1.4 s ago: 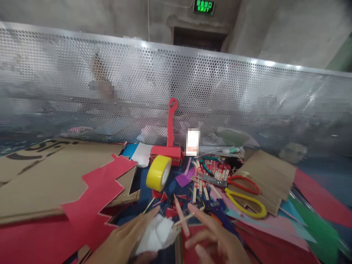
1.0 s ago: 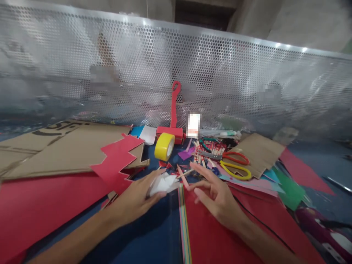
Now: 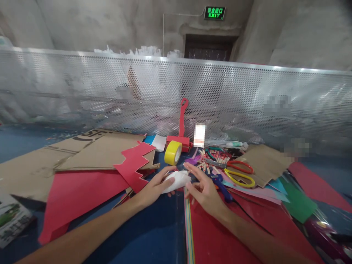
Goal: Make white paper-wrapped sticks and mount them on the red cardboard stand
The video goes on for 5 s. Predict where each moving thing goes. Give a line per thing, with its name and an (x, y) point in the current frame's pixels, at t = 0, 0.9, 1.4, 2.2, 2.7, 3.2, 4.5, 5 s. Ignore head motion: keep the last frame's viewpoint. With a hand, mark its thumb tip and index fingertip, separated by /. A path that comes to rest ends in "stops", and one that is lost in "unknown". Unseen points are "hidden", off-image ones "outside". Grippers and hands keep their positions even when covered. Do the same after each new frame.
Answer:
white tissue paper: (177, 180) (176, 184) (177, 185) (177, 180) (175, 181) (176, 182) (178, 186) (174, 197)
left hand: (177, 177)/(179, 171) (174, 178)/(172, 177) (176, 180)/(172, 180) (178, 187)/(172, 178) (176, 182)/(172, 176) (178, 189)/(181, 174) (175, 187)/(182, 180) (184, 211)/(183, 199)
right hand: (187, 184)/(186, 163) (184, 189)/(182, 167) (184, 192)/(181, 168) (184, 189)/(183, 166) (184, 190)/(183, 166) (184, 189)/(184, 165) (185, 194)/(185, 167) (185, 196)/(184, 168)

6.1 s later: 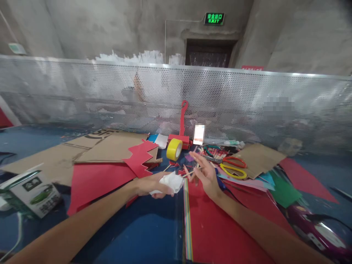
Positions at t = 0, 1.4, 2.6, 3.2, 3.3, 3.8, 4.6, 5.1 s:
white tissue paper: (171, 183) (175, 182) (172, 176) (177, 178) (175, 177) (170, 186) stops
thin wooden stick: (189, 174) (187, 173) (185, 173) (182, 173) (182, 171) (180, 173) hidden hidden
left hand: (175, 194)/(179, 186) (177, 189)/(176, 179) (179, 176)/(174, 175) (180, 173)/(178, 179) (180, 173)/(178, 177) (180, 174)/(179, 179) (178, 176)/(177, 176) (177, 173)/(176, 178)
right hand: (195, 168)/(193, 154) (193, 167)/(192, 152) (192, 168)/(191, 152) (182, 179)/(182, 158) (181, 180)/(180, 159) (180, 180)/(178, 159) (179, 182)/(176, 165) (181, 180)/(177, 178)

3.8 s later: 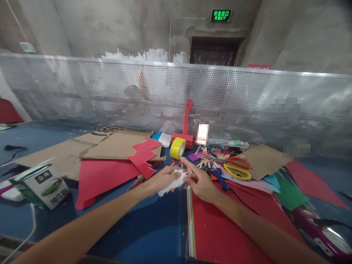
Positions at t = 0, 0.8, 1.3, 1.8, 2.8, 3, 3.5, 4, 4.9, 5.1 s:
white tissue paper: (173, 183) (172, 184) (171, 182) (173, 182) (177, 179) (177, 179) (173, 182) (175, 181) (176, 176) (177, 176)
left hand: (184, 172)/(183, 177) (182, 174)/(181, 174) (181, 171)/(180, 176) (180, 174)/(178, 175) (179, 173)/(176, 174) (178, 173)/(176, 173) (180, 171)/(176, 172) (180, 170)/(178, 171) (176, 172)/(175, 169) (174, 174)/(175, 168)
right hand: (184, 179)/(182, 158) (183, 180)/(180, 163) (184, 178)/(181, 176) (184, 178)/(179, 173) (184, 178)/(179, 171) (184, 177)/(180, 173) (182, 180)/(183, 177) (182, 180)/(181, 171) (182, 181)/(178, 170) (182, 180)/(178, 170)

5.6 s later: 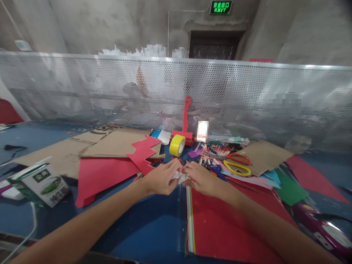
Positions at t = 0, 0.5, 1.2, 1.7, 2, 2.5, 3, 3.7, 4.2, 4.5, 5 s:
white tissue paper: (181, 177) (170, 163) (175, 165) (173, 173) (173, 174) (171, 180) (173, 177) (179, 170) (177, 166) (175, 170) (177, 170)
thin wooden stick: hidden (187, 149) (192, 154) (190, 150) (191, 151) (196, 160) (199, 157) (197, 155) (191, 149) (190, 146) (193, 153)
left hand: (174, 178)/(179, 174) (172, 156)/(172, 155) (183, 168)/(183, 160) (181, 160)/(185, 160) (181, 161)/(186, 161) (183, 166)/(185, 156) (182, 166)/(188, 163) (186, 178)/(185, 169) (185, 171)/(184, 161) (185, 168)/(185, 157) (185, 174)/(188, 161)
right hand: (181, 184)/(183, 179) (194, 152)/(194, 139) (185, 162)/(181, 165) (185, 164)/(183, 165) (185, 163)/(185, 167) (185, 168)/(184, 164) (188, 166)/(190, 166) (187, 161)/(188, 163) (184, 171)/(185, 164) (183, 175)/(186, 167) (186, 162)/(186, 164)

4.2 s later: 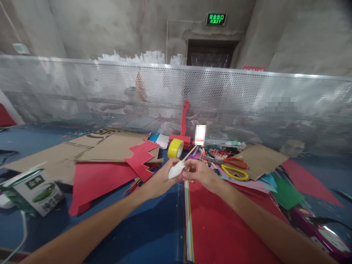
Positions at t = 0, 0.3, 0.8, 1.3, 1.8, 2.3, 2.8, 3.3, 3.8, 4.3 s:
white tissue paper: (176, 170) (174, 174) (176, 174) (173, 184) (178, 170) (177, 173) (179, 172) (180, 172) (179, 174) (178, 168)
thin wooden stick: (189, 153) (189, 150) (192, 157) (193, 156) (198, 157) (198, 159) (201, 160) stops
left hand: (184, 176)/(182, 165) (184, 173)/(184, 161) (184, 178)/(186, 165) (178, 173)/(186, 164) (180, 176)/(184, 162) (182, 179)/(186, 164) (181, 180)/(187, 165) (178, 178)/(187, 167) (183, 185)/(186, 161) (177, 174)/(179, 155)
right hand: (182, 176)/(183, 168) (182, 179)/(184, 171) (184, 166)/(184, 169) (186, 165)/(188, 170) (189, 161)/(190, 165) (188, 162)/(191, 167) (189, 161)/(192, 166) (190, 162)/(187, 167) (189, 163)/(189, 166) (191, 161)/(191, 164)

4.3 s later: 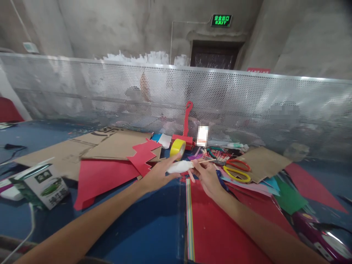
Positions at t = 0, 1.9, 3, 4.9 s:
white tissue paper: (180, 167) hidden (149, 167) (145, 135)
thin wooden stick: (205, 161) (196, 164) (185, 175) (176, 130)
left hand: (180, 173)/(182, 155) (183, 168)/(182, 168) (179, 175)/(176, 175) (177, 132)/(175, 134)
right hand: (194, 161)/(193, 164) (184, 167)/(186, 168) (185, 177)/(184, 177) (183, 119)/(185, 116)

